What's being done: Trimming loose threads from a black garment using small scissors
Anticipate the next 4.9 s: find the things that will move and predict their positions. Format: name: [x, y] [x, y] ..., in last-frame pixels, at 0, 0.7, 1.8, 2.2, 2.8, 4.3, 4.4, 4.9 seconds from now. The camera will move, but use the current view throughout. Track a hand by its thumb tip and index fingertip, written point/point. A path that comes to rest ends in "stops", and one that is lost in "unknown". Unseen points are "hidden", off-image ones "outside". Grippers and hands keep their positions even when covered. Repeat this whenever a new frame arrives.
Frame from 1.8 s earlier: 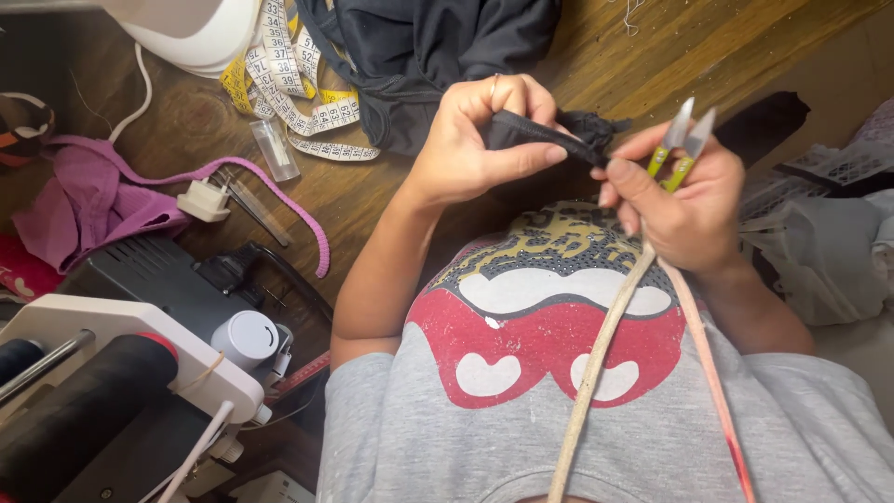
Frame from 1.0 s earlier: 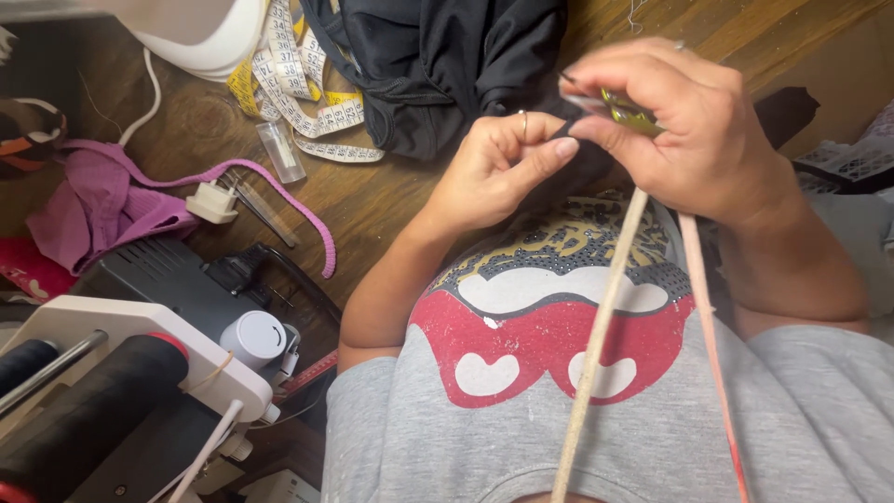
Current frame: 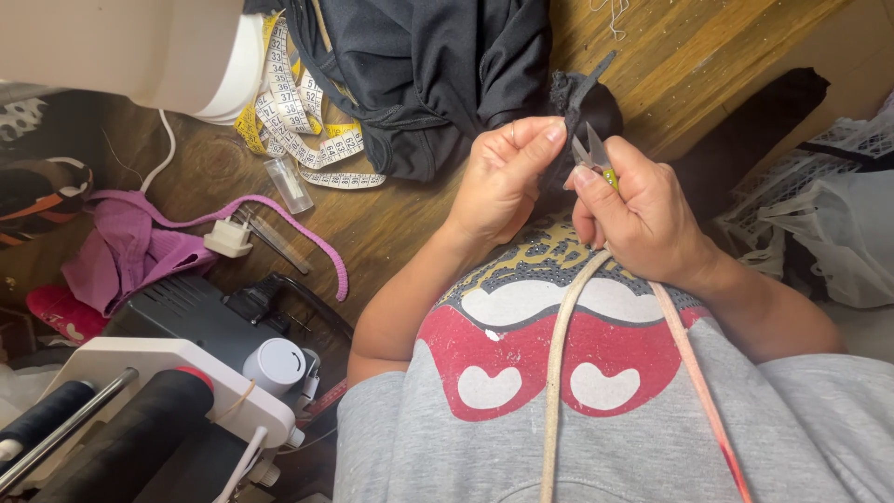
small yellow-green thread snips: [599, 165] [630, 175] [610, 118] [630, 100] [604, 157] [600, 171] [601, 173] [625, 174]
left hand: [565, 134]/[578, 128] [548, 119]/[560, 119] [529, 113]/[526, 125] [515, 108]/[510, 129] [535, 121]/[538, 128] [550, 126]/[561, 120] [555, 128]/[564, 119] [553, 131]/[565, 138]
right hand: [581, 166]/[579, 209] [605, 164]/[609, 179] [568, 122]/[584, 113] [583, 97]/[592, 107] [589, 166]/[570, 158] [604, 136]/[572, 185] [599, 134]/[578, 190] [628, 139]/[598, 192]

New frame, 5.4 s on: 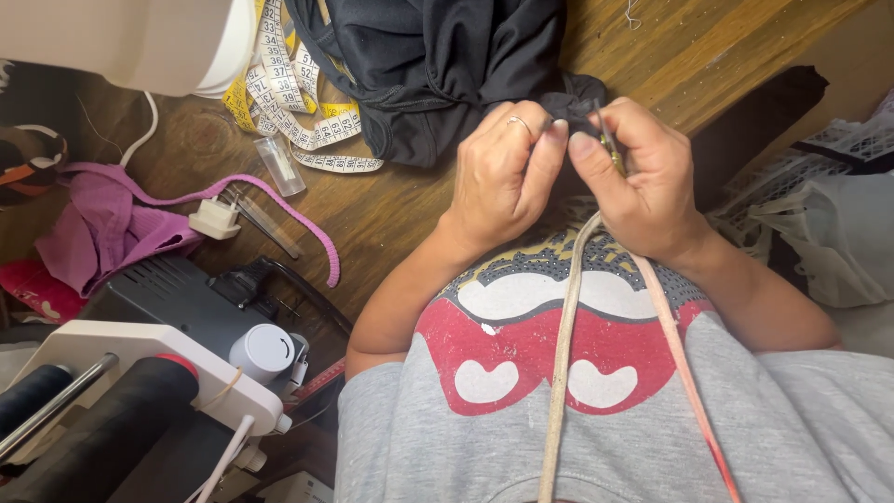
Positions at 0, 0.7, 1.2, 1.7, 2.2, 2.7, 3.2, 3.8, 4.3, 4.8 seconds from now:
small yellow-green thread snips: [610, 145] [644, 139] [648, 115] [622, 190] [614, 185] [626, 182] [631, 200] [627, 191] [635, 196] [653, 146]
left hand: [558, 127]/[542, 152] [546, 135]/[560, 164] [547, 140]/[560, 149] [556, 133]/[571, 149] [559, 139]/[573, 151] [572, 141]/[582, 138] [573, 139]/[582, 163] [577, 144]/[583, 159] [581, 142]/[590, 149] [579, 145]/[578, 168]
right hand: [582, 129]/[582, 145] [609, 121]/[603, 140] [602, 111]/[602, 122] [633, 174]/[581, 194] [617, 163]/[573, 187] [609, 154]/[593, 192] [623, 169]/[603, 209] [616, 163]/[595, 197] [612, 153]/[612, 198] [605, 145]/[621, 125]

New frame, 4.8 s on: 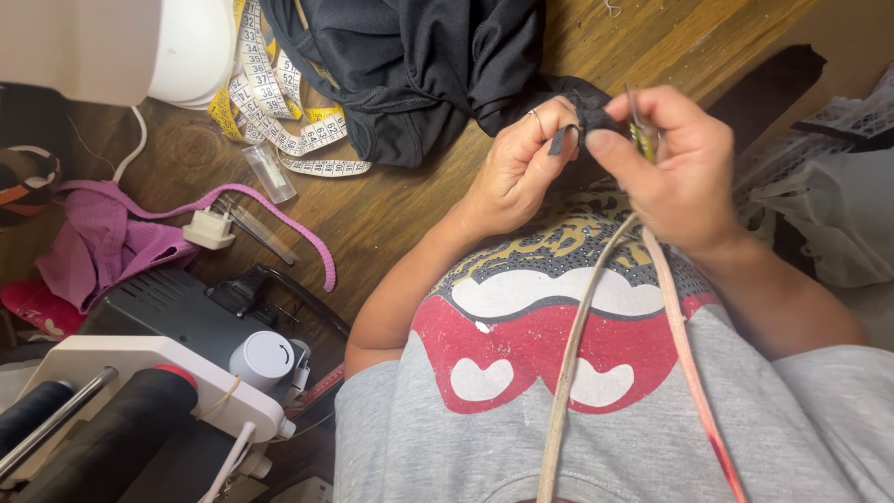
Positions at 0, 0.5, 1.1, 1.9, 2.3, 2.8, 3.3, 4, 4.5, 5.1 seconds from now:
small yellow-green thread snips: [641, 131] [649, 136] [645, 125] [654, 145] [697, 107] [666, 156] [702, 115] [648, 145] [738, 86] [645, 151]
left hand: [564, 134]/[566, 157] [552, 137]/[560, 156] [549, 144]/[566, 150] [562, 142]/[561, 155] [559, 135]/[544, 168] [558, 136]/[559, 157] [557, 140]/[567, 143] [563, 133]/[557, 162] [558, 129]/[557, 159] [558, 134]/[561, 155]
right hand: [593, 133]/[608, 112] [604, 128]/[613, 131] [600, 122]/[599, 125] [604, 124]/[613, 137] [643, 111]/[650, 117] [596, 138]/[604, 118] [674, 84]/[669, 96] [597, 115]/[602, 125] [683, 80]/[687, 95] [596, 116]/[602, 117]

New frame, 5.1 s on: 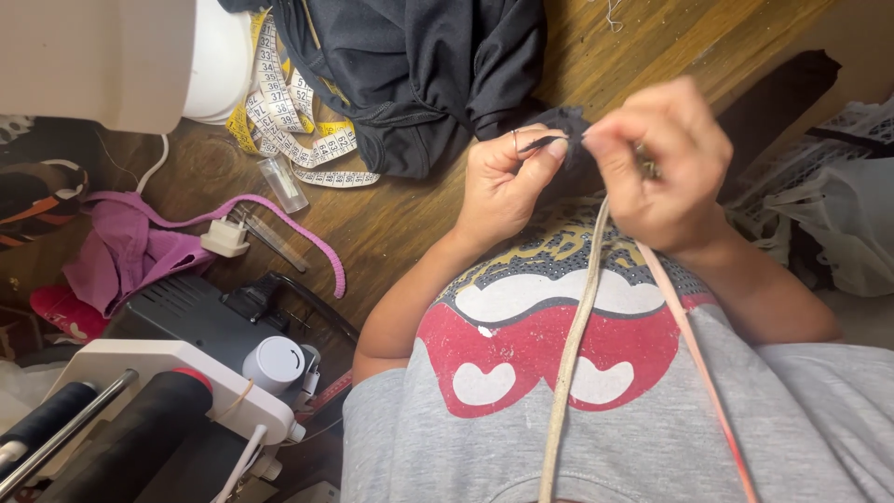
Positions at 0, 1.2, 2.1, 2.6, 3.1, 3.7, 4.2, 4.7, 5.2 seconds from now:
small yellow-green thread snips: [645, 161] [725, 129] [643, 159] [600, 168] [590, 140] [610, 165] [589, 180] [582, 153] [583, 153]
left hand: [561, 144]/[564, 164] [548, 144]/[561, 139] [548, 158]/[558, 172] [498, 167]/[467, 115] [542, 174]/[547, 158] [529, 158]/[538, 153] [538, 133]/[549, 134] [545, 134]/[554, 132] [550, 134]/[559, 135]
right hand: [598, 126]/[603, 128] [688, 95]/[690, 96] [592, 155]/[601, 164] [567, 179]/[570, 173] [562, 152]/[562, 138] [578, 167]/[573, 169] [592, 156]/[559, 188] [586, 147]/[574, 186] [587, 151]/[583, 192]

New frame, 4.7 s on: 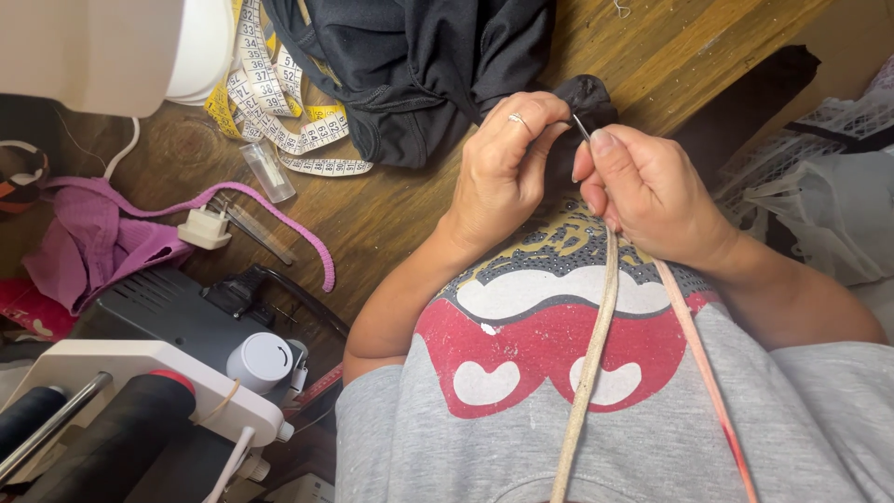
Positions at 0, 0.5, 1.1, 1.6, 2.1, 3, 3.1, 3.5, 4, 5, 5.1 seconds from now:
small yellow-green thread snips: [591, 142] [592, 142] [592, 141] [647, 124] [629, 141] [632, 171] [656, 146] [640, 153] [735, 103] [622, 153] [620, 153]
left hand: [556, 122]/[565, 119] [560, 122]/[570, 123] [564, 126]/[573, 128] [558, 135]/[565, 148] [582, 167]/[571, 176] [572, 142]/[590, 140] [575, 139]/[591, 139] [577, 141]/[590, 135] [571, 139]/[585, 152] [577, 120]/[586, 131] [578, 122]/[588, 132]
right hand: [597, 137]/[581, 178] [597, 140]/[590, 183] [599, 143]/[593, 184] [608, 109]/[621, 124] [589, 141]/[593, 133] [632, 124]/[609, 126] [624, 115]/[626, 124] [603, 127]/[617, 129] [707, 67]/[705, 82] [626, 130]/[592, 167] [623, 127]/[593, 165]

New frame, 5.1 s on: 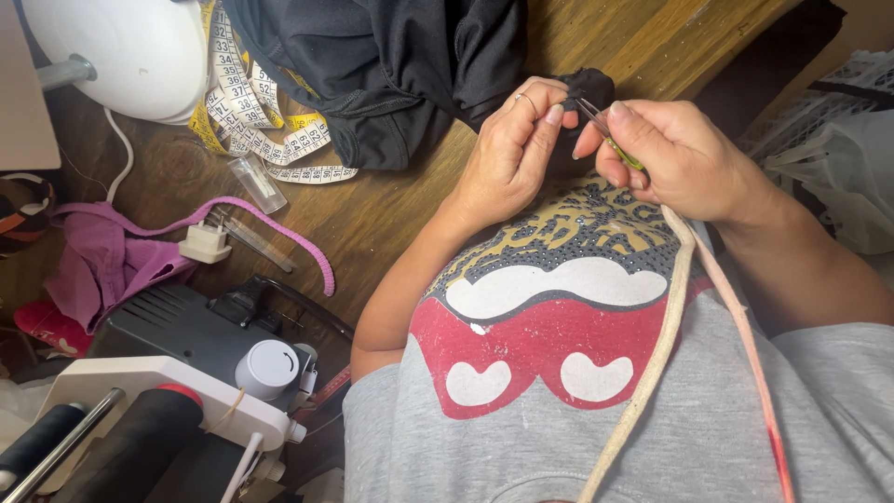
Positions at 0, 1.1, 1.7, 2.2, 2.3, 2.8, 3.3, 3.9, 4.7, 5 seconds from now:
small yellow-green thread snips: [609, 137] [656, 135] [670, 89] [623, 88] [621, 88] [603, 109] [617, 95] [616, 117] [645, 89] [669, 127]
left hand: [557, 111]/[570, 119] [545, 136]/[582, 132] [561, 129]/[554, 113] [566, 131]/[545, 110] [565, 127]/[538, 108] [536, 123]/[543, 118] [541, 116]/[540, 114] [538, 120]/[537, 148] [553, 108]/[559, 125] [562, 113]/[574, 126]
right hand: [609, 110]/[582, 151] [575, 161]/[618, 98] [625, 107]/[628, 82] [586, 80]/[585, 95] [585, 83]/[579, 95] [567, 99]/[572, 110] [571, 97]/[581, 113] [564, 111]/[584, 117] [594, 93]/[609, 92] [680, 83]/[610, 124]

